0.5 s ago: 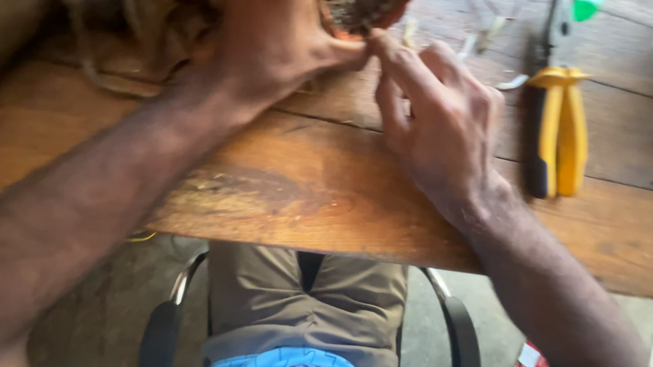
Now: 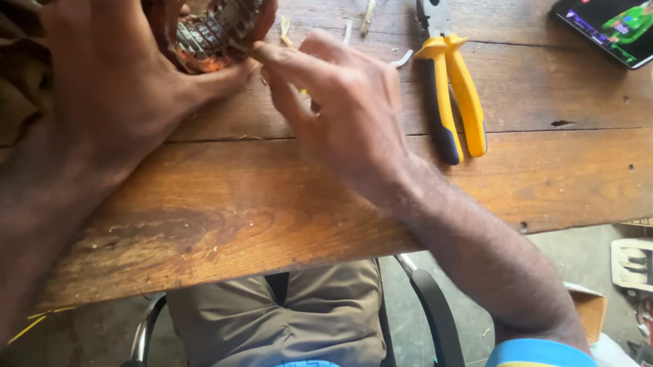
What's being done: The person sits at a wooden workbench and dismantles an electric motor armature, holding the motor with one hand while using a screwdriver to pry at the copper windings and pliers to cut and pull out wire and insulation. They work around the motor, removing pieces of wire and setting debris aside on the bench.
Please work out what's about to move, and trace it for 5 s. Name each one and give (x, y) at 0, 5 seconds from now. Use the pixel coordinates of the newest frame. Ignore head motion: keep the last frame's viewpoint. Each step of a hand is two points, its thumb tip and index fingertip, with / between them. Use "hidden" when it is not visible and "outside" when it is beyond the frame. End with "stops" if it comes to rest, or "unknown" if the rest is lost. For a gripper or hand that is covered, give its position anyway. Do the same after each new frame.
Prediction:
small yellow screwdriver: (304, 93) (289, 65)
right hand: (271, 73)/(255, 41) (268, 51)/(255, 27)

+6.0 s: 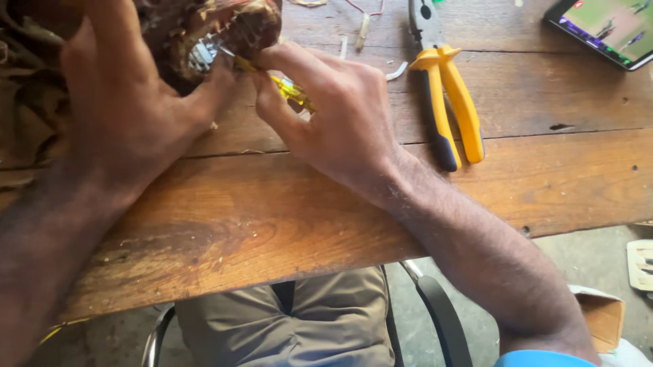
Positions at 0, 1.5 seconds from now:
left hand: (211, 68)/(162, 0) (203, 69)/(147, 1)

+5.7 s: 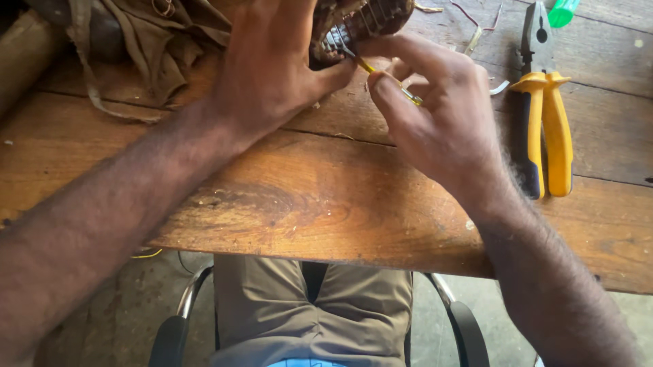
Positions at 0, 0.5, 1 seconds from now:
right hand: (378, 75)/(362, 39) (367, 70)/(358, 41) (366, 70)/(365, 33)

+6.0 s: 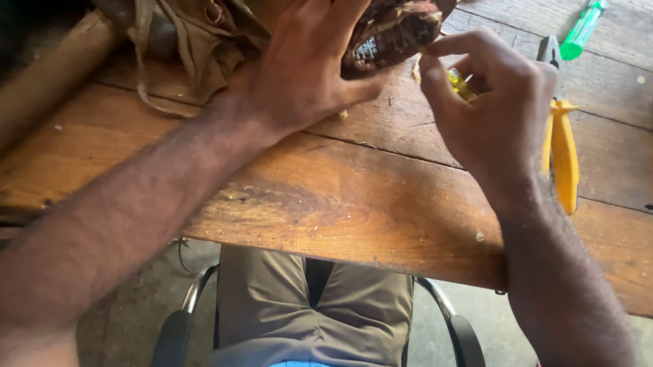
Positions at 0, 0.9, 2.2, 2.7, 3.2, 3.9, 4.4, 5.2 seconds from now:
small yellow screwdriver: (456, 82) (419, 97) (413, 96) stops
right hand: (430, 57)/(434, 46) (406, 89)/(408, 68) (399, 90)/(403, 69) stops

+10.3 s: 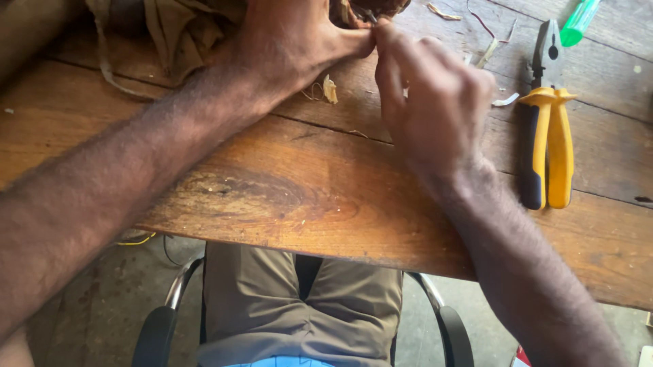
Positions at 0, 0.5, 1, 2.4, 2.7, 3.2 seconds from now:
motor stator with copper windings: (365, 10) hidden hidden (382, 23) (377, 16) (375, 19)
small yellow screwdriver: hidden (469, 47) hidden hidden (428, 64) (403, 79)
right hand: (384, 46)/(376, 23) (450, 28)/(452, 22) (608, 100)/(602, 111) (587, 135)/(584, 147) (406, 61)/(416, 70) (374, 78)/(393, 80)

